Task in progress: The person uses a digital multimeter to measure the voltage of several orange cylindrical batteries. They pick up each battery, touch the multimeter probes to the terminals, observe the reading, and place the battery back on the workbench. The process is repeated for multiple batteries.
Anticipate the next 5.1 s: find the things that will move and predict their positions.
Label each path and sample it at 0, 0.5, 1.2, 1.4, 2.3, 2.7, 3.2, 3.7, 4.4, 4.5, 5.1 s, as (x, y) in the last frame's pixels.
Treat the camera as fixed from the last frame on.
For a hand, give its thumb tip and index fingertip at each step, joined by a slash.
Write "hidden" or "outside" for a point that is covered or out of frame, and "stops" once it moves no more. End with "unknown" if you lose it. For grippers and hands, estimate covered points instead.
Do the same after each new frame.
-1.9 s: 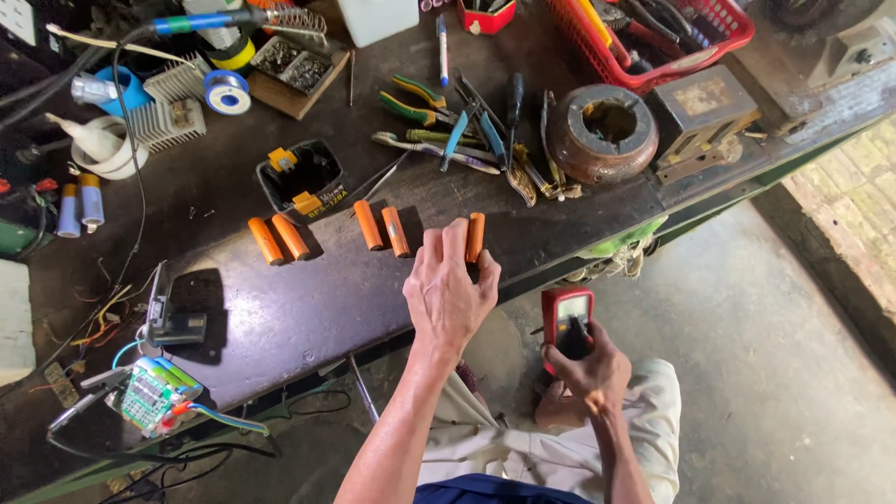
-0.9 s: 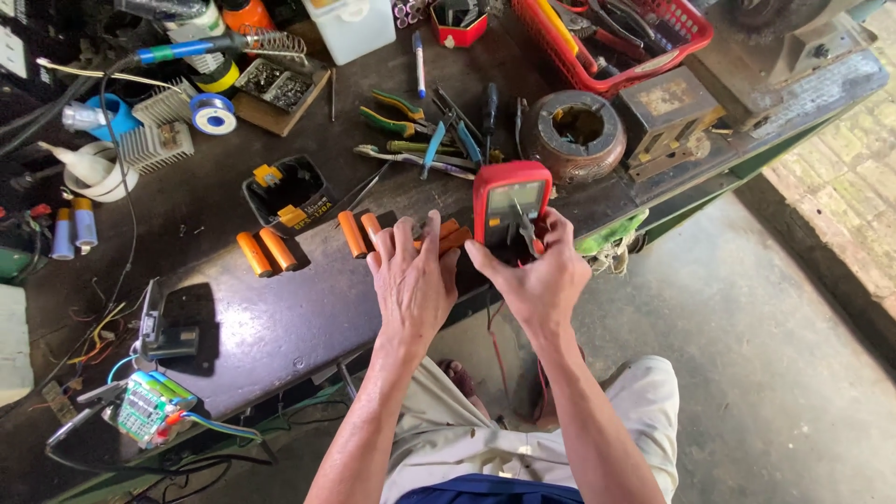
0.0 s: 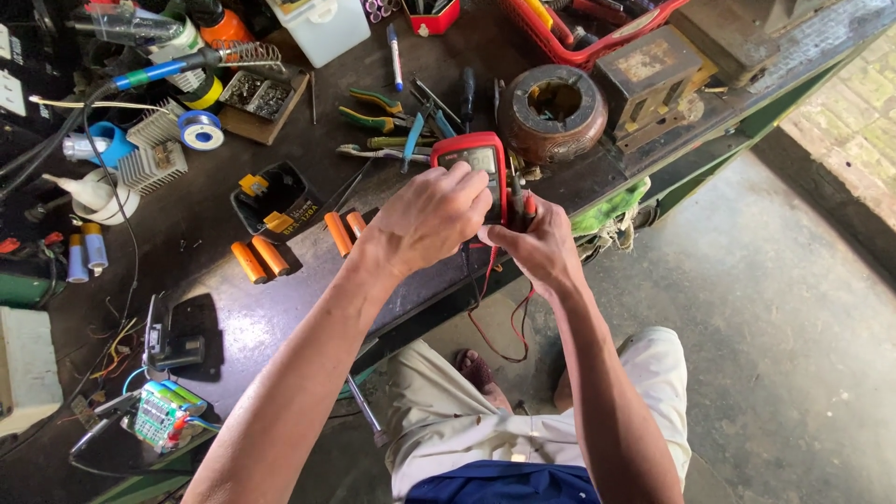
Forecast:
orange cylindrical battery: hidden hidden hidden hidden (418, 219) (452, 320) (457, 344) (461, 352) (470, 349) (472, 346) (478, 362)
red multimeter probe: (529, 206) (535, 200) (587, 331) (576, 336) (543, 338) (507, 340) (511, 327) (514, 336) (546, 342) (546, 337) (537, 330)
black multimeter probe: (517, 204) (524, 198) (578, 323) (571, 329) (530, 328) (494, 328) (480, 331) (487, 340) (514, 326) (506, 325) (490, 322)
left hand: (463, 208)/(472, 202) (475, 198)/(460, 195) (460, 217)/(463, 208) (447, 197)/(439, 218) (418, 226)/(419, 213) (488, 330)/(474, 291) (479, 349)/(486, 337) (484, 356)/(491, 341) (464, 344)/(489, 324) (469, 350)/(482, 324) (478, 353)/(481, 328)
right hand: (491, 242)/(500, 230) (479, 228)/(495, 220) (550, 326)/(551, 314) (555, 339)/(545, 315) (521, 345)/(525, 325) (484, 348)/(479, 358) (515, 339)/(512, 295) (505, 345)/(509, 301) (517, 341)/(514, 325) (525, 331)/(523, 320) (519, 342)/(529, 292)

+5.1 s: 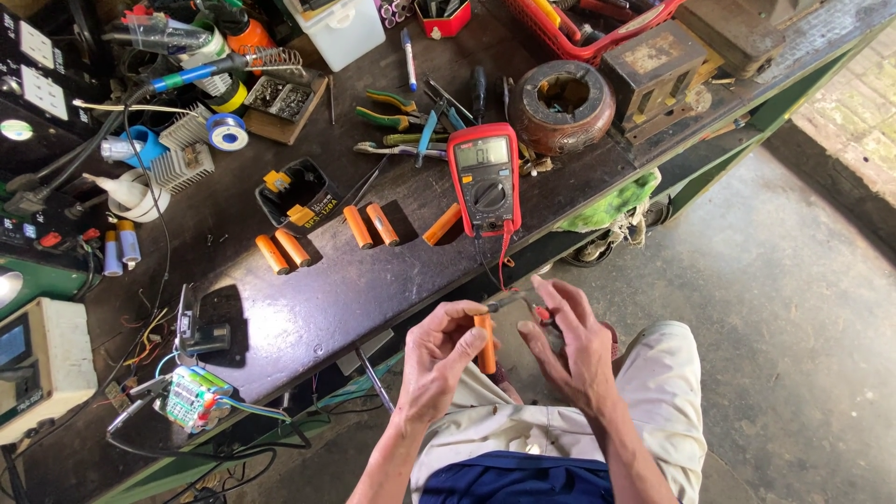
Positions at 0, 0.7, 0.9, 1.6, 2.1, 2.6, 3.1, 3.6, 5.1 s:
orange cylindrical battery: (484, 343) (476, 321) (474, 320) (486, 357) (476, 336) (492, 361) (487, 360) (478, 338) (482, 336)
red multimeter probe: (542, 315) (509, 366) (507, 364) (554, 330) (544, 333) (544, 336) (534, 340) (517, 381) (515, 378)
black multimeter probe: (496, 305) (479, 294) (477, 294) (503, 326) (516, 322) (512, 329) (496, 324) (477, 307) (480, 305)
left hand: (484, 333)/(488, 312) (467, 307)/(467, 293) (467, 306)/(467, 293) (483, 343)/(485, 327) (472, 342)/(457, 348) (495, 362)/(501, 331) (490, 356)/(485, 333) (474, 330)/(467, 314) (479, 328)/(473, 315)
right hand: (525, 326)/(534, 280) (502, 367)/(496, 335) (525, 384)/(496, 336) (516, 350)/(529, 305) (529, 332)/(521, 316) (528, 334)/(522, 319) (523, 351)/(525, 308) (505, 380)/(505, 350) (503, 385)/(503, 351)

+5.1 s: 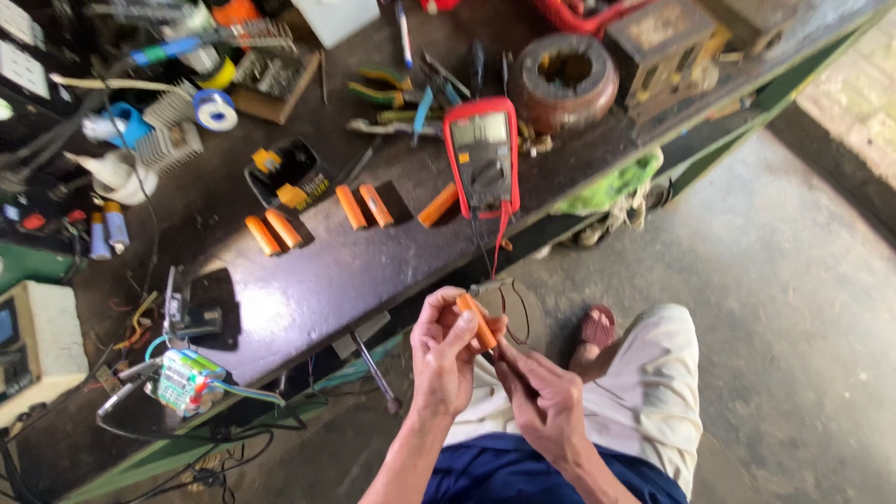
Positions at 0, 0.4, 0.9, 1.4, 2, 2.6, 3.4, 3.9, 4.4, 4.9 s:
orange cylindrical battery: (476, 322) (476, 323) (482, 342) (485, 349) (474, 336) (478, 331) (466, 355) (484, 357) (487, 377) (473, 339)
red multimeter probe: (510, 364) (512, 366) (517, 359) (519, 345) (523, 371) (519, 381) (536, 349) (548, 354) (543, 356) (516, 377)
black multimeter probe: (475, 290) (474, 292) (475, 299) (495, 317) (469, 301) (474, 301) (509, 339) (508, 338) (506, 345) (471, 312)
left hand: (473, 314)/(467, 300) (470, 313)/(463, 299) (489, 335)/(481, 318) (509, 359)/(503, 338) (473, 328)/(462, 310) (474, 321)/(464, 306) (462, 349)/(464, 320) (476, 361)/(499, 337) (493, 373)/(495, 354) (468, 333)/(461, 317)
right hand: (497, 371)/(497, 337) (501, 369)/(501, 344) (519, 366)/(519, 352) (520, 349)/(524, 341) (528, 374)/(517, 351) (514, 369)/(500, 347) (513, 351)/(506, 332) (556, 357)/(521, 323) (546, 347)/(517, 330) (513, 372)/(499, 349)

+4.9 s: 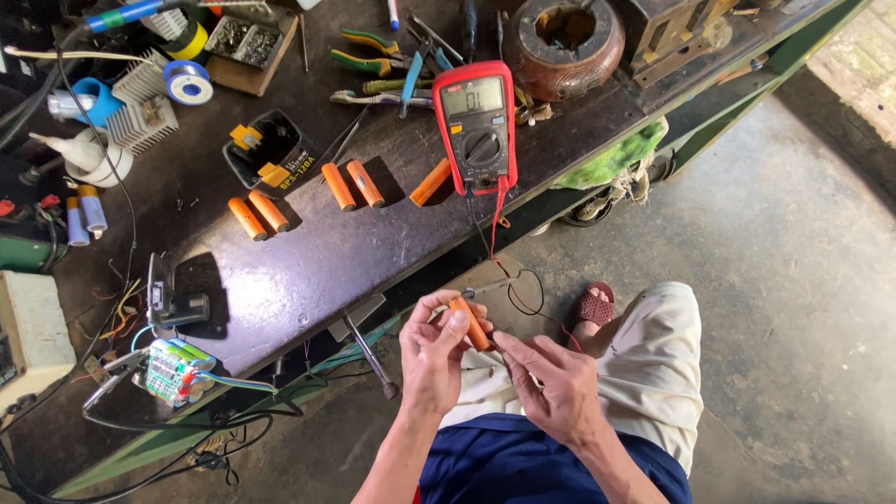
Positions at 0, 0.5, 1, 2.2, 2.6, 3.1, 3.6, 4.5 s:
orange cylindrical battery: (470, 323) (472, 321) (472, 320) (356, 120) stops
orange cylindrical battery: (431, 182) (431, 182) (431, 182) hidden (426, 319) (465, 384) (483, 392) (474, 341)
red multimeter probe: (515, 360) (514, 362) (510, 359) (486, 388) (490, 376) (528, 370) (532, 371) (512, 377)
black multimeter probe: (469, 294) (471, 293) (470, 292) (500, 392) (470, 380) (496, 363) (500, 361) (471, 312)
left hand: (465, 315)/(459, 299) (467, 312)/(461, 297) (470, 308)/(462, 295) (413, 174)/(417, 168) (428, 319)/(434, 293) (478, 397)/(467, 363) (498, 391)/(490, 373) (471, 328)/(458, 317)
right hand: (512, 354)/(498, 332) (506, 353)/(494, 331) (523, 368)/(496, 332) (468, 416)/(479, 415) (470, 396)/(485, 416) (505, 363)/(500, 352) (511, 364)/(507, 348) (501, 376)/(495, 344)

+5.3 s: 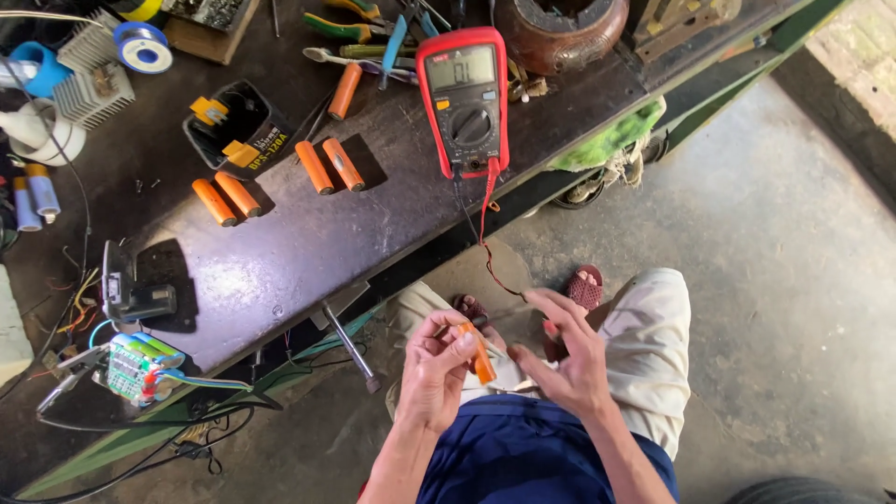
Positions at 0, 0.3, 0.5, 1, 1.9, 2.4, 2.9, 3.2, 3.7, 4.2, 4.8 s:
orange cylindrical battery: (476, 353) (466, 348) (485, 353) (481, 363) (465, 331) (466, 329) (466, 334) (487, 382) (405, 200) (349, 113) (364, 125)
red multimeter probe: (550, 329) (527, 328) (529, 341) (525, 342) (504, 372) (500, 369) (502, 377) (504, 364) (509, 342) (526, 333) (518, 336)
black multimeter probe: (480, 322) (509, 320) (508, 333) (503, 334) (466, 304) (469, 303) (468, 310) (480, 352) (493, 339) (513, 323) (504, 326)
left hand: (474, 337)/(461, 325) (473, 356)/(469, 337) (480, 353)/(463, 364) (483, 359)/(487, 335) (459, 319)/(455, 307) (461, 315)/(458, 306) (464, 320)/(460, 312) (502, 371)/(505, 358) (423, 206)/(405, 180) (364, 126)/(346, 96) (324, 182)/(302, 150)
right hand: (515, 345)/(528, 299) (510, 333)/(506, 323) (545, 343)/(509, 320) (529, 335)/(509, 320) (492, 366)/(488, 337) (503, 362)/(480, 342) (508, 370)/(485, 346) (529, 367)/(528, 328) (487, 352)/(480, 357) (504, 337)/(529, 352) (499, 341)/(491, 339)

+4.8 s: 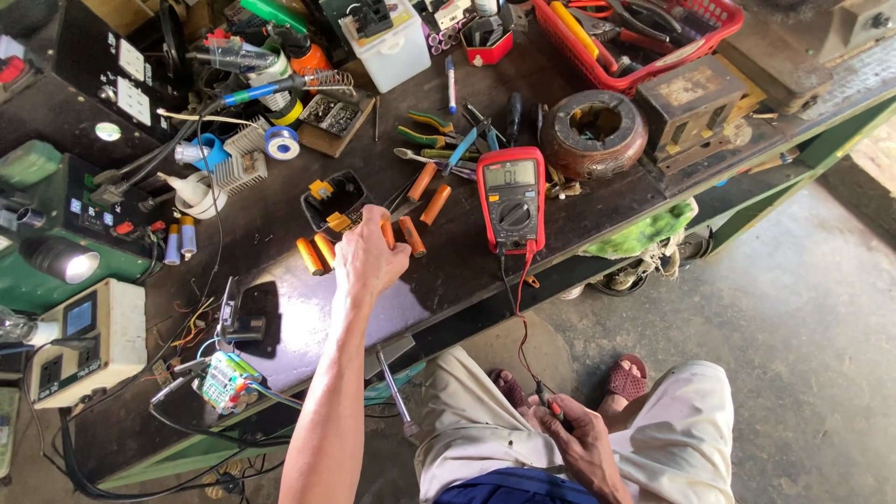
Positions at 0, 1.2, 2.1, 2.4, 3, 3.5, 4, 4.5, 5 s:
orange cylindrical battery: (388, 235) (512, 397) (505, 394) (506, 397) (518, 418) (524, 428) (523, 423) (506, 387) (532, 455)
red multimeter probe: (556, 410) (567, 418) (557, 421) (551, 406) (566, 407) (560, 410) (559, 410) (539, 429) (564, 425)
black multimeter probe: (543, 398) (517, 366) (511, 368) (533, 394) (540, 395) (537, 400) (532, 389) (504, 360) (550, 429)
left hand: (398, 247)/(385, 220) (515, 392)/(506, 376) (503, 385)/(495, 371) (503, 397)/(502, 358) (516, 409)/(525, 395) (529, 424)/(526, 408) (522, 416)/(515, 397) (499, 375)/(490, 367) (552, 447)/(539, 428)
right hand: (537, 412)/(529, 410) (571, 420)/(555, 382) (547, 430)/(544, 398) (532, 405)/(530, 386) (574, 405)/(553, 381) (549, 406)/(546, 383) (545, 407)/(548, 375) (540, 431)/(527, 401) (549, 430)/(539, 392)

